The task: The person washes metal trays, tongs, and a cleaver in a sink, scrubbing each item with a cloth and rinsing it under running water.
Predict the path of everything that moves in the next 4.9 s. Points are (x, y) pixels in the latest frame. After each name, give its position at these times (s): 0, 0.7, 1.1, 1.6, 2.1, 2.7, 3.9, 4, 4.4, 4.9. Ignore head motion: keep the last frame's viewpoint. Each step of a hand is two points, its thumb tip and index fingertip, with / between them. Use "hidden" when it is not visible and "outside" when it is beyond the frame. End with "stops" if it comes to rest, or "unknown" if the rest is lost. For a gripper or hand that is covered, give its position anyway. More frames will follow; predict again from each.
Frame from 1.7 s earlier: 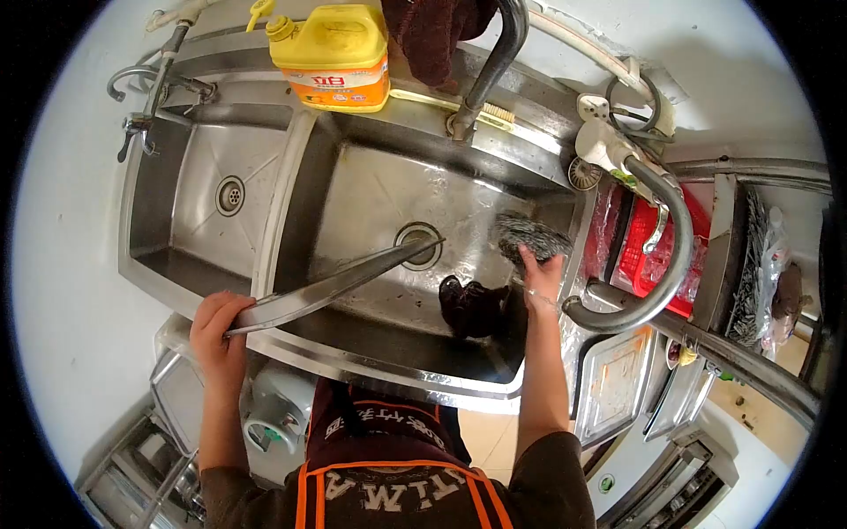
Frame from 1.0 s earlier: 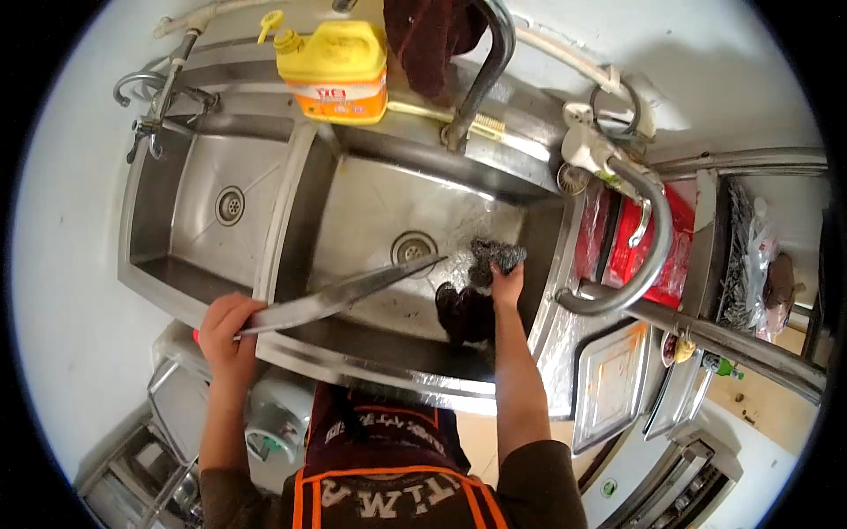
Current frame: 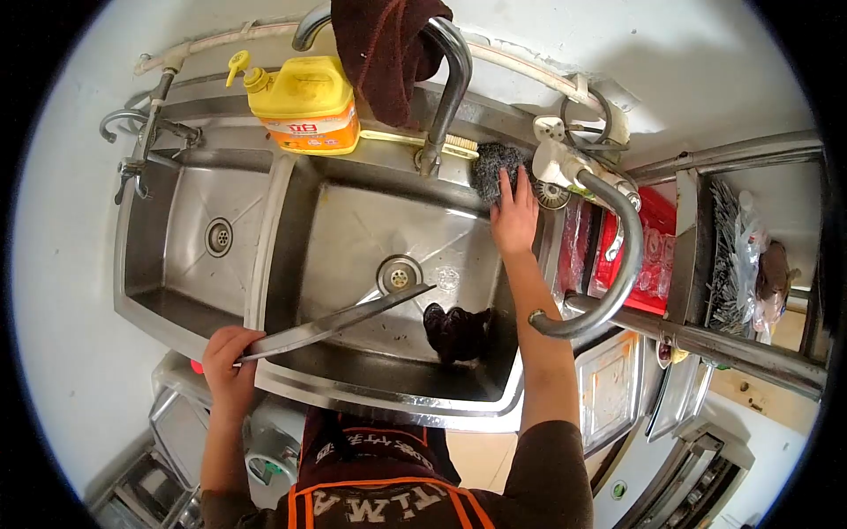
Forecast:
rectangular metal tray: (336, 323) (244, 416) outside outside outside outside outside outside hidden hidden
metal tray with orange stains: (609, 390) (609, 390) (609, 390) (609, 390) (609, 390) (609, 390) (516, 414) (496, 414) (413, 334) (376, 285)
chrome faucet lever: (615, 242) (615, 242) (615, 242) (615, 242) (615, 242) (615, 242) (615, 242) (615, 242) (615, 242) (629, 209)
left hand: (252, 353)/(257, 336) (206, 440)/(211, 445) (326, 502)/(325, 485) outside outside outside (431, 464)/(426, 435) (401, 454)/(398, 423) (311, 397)/(318, 375) (279, 334)/(282, 309)
right hand: (502, 204)/(507, 172) (452, 347)/(449, 335) (412, 445)/(397, 426) outside/(345, 523) (439, 489)/(437, 485) (551, 466)/(547, 462) (587, 468)/(575, 442) (562, 451)/(554, 424) (449, 408)/(456, 383) (611, 230)/(631, 208)

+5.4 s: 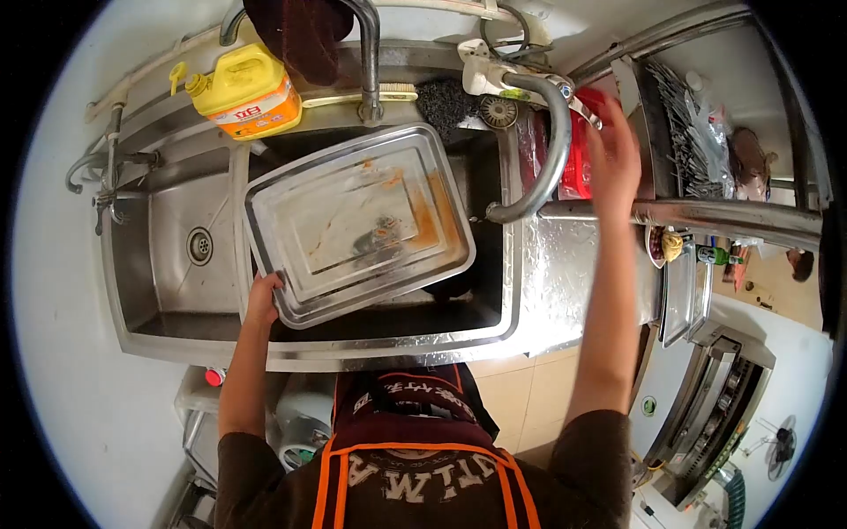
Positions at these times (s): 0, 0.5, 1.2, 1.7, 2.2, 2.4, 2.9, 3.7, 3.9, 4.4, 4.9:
metal tray with orange stains: (360, 225) (346, 231) (390, 222) (386, 202) (382, 204) (384, 205) (381, 201) (378, 208) (381, 209) (368, 208) (344, 215)
dark wet dishcloth: (451, 284) (452, 266) (446, 205) (354, 186) (429, 234) (438, 224) (351, 254) (388, 184) (346, 194) (425, 248) (444, 256)
left hand: (277, 282)/(280, 264) (266, 290)/(267, 270) (326, 260)/(327, 243) (325, 248)/(323, 225) (319, 239)/(318, 220) (320, 239)/(319, 223) (305, 212)/(308, 212) (316, 234)/(309, 223) (313, 235)/(310, 221) (292, 239)/(287, 212) (250, 248)/(245, 225)
right hand: (586, 144)/(589, 119) (442, 283)/(438, 263) (442, 208)/(454, 188) (344, 205)/(339, 183) (425, 253)/(420, 236) (427, 232)/(433, 212) (355, 279)/(347, 258) (380, 181)/(390, 162) (337, 210)/(335, 187) (424, 265)/(418, 247) (432, 212)/(436, 213)

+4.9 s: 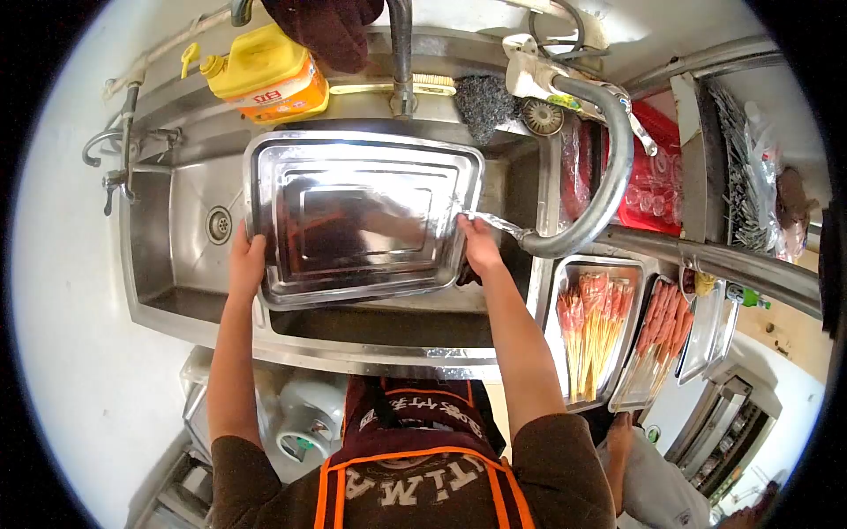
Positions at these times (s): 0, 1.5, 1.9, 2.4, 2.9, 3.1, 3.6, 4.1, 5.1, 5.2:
metal tray with orange stains: (361, 217) (392, 242) (431, 236) (432, 232) (333, 220) (316, 248) (387, 442) outside outside outside
chrome faucet lever: (643, 136) (643, 136) (643, 136) (643, 136) (622, 104) (614, 103) (617, 141) (617, 141) hidden hidden
left hand: (263, 239)/(260, 214) (287, 280)/(291, 254) (334, 271)/(323, 243) (306, 222)/(328, 227) (227, 242)/(238, 252) (247, 291)/(233, 290) (308, 459)/(276, 465) outside outside outside
right hand: (461, 217)/(466, 218) (515, 209)/(496, 200) (532, 241)/(528, 229) (531, 264)/(525, 255) (611, 127)/(636, 92) (599, 109)/(630, 90) (544, 333)/(547, 290) (524, 420)/(547, 391) outside outside

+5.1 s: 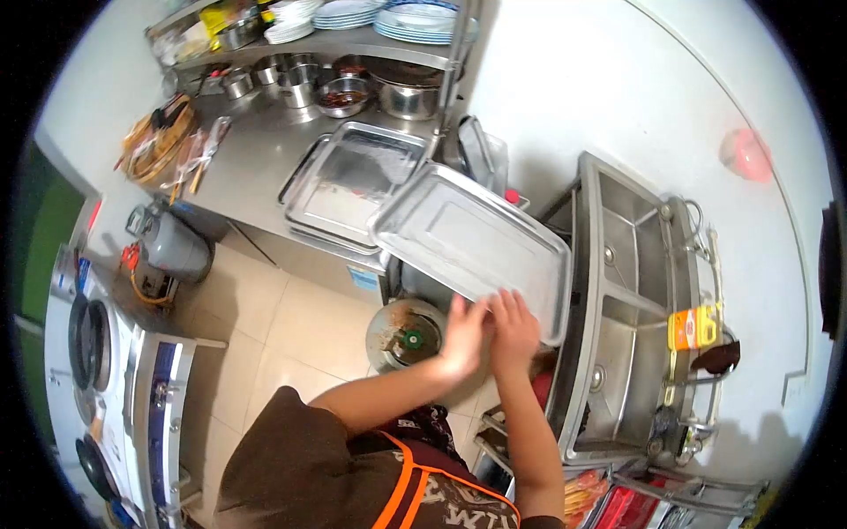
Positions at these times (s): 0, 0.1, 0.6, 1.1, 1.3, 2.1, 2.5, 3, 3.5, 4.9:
metal tray with orange stains: (476, 251) (424, 226) (343, 172) (357, 177) (363, 187) hidden hidden hidden hidden hidden
left hand: (488, 306)/(485, 295) (429, 273)/(429, 269) (336, 214)/(337, 213) (334, 214)/(337, 218) (323, 210)/(329, 214) (625, 418)/(627, 414) (605, 441)/(610, 438) (585, 452)/(586, 448) (580, 473)/(579, 470) outside
right hand: (499, 316)/(498, 298) (452, 295)/(445, 271) (467, 337)/(466, 326) (478, 353)/(478, 343) (491, 354)/(493, 344) (597, 475)/(600, 471) outside outside outside outside

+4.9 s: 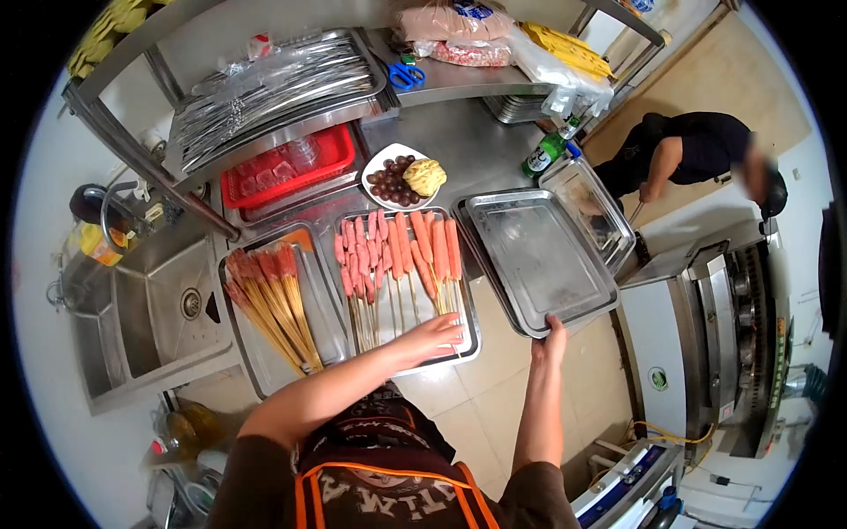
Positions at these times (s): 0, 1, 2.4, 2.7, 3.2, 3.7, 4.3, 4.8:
stack of metal trays: (539, 261) (399, 303) (184, 290) (178, 288) stops
metal tray with yellowish residue: (592, 212) (592, 212) (592, 212) (592, 212) (591, 213) (601, 265) (218, 373) (141, 365)
left hand: (457, 322)/(455, 313) (346, 387)/(350, 362) (167, 323)/(177, 322) (165, 334)/(170, 327) (217, 350)/(217, 342) (251, 343)/(251, 331) (195, 417)/(200, 394) (134, 432)/(131, 416)
right hand: (548, 316)/(549, 310) (449, 433)/(464, 407) (445, 379)/(441, 376) (586, 328)/(581, 329) (608, 277)/(600, 275) (626, 337)/(628, 329) (382, 392)/(380, 393) (156, 263)/(157, 246)

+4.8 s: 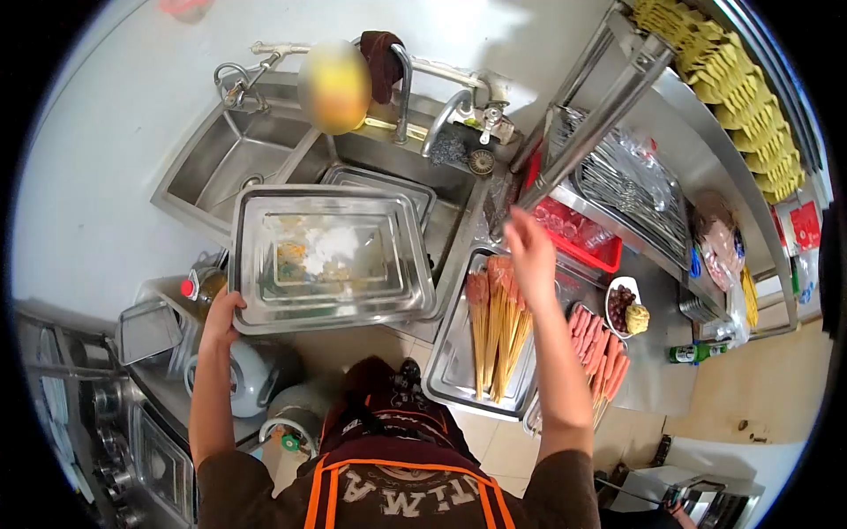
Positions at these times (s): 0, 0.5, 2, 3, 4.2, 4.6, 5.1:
dark wet dishcloth: hidden hidden (416, 220) (413, 248) (379, 171) (351, 178) (346, 233)
metal tray with yellowish residue: (331, 258) (348, 199) (372, 204) (379, 194) (379, 189) (380, 189) (379, 203)
chrome faucet lever: (487, 130) (495, 129) (550, 169) hidden hidden hidden hidden
left hand: (241, 302)/(249, 282) (269, 216)/(274, 209) (313, 218)/(323, 210) (325, 213)/(332, 203) (329, 210)/(334, 201) (324, 213)/(334, 201) (331, 198)/(327, 208)
right hand: (510, 229)/(517, 214) (487, 133)/(500, 127) (414, 222)/(428, 214) (399, 238)/(409, 229) (379, 162)/(385, 153) (346, 177)/(346, 167) (346, 234)/(342, 229)

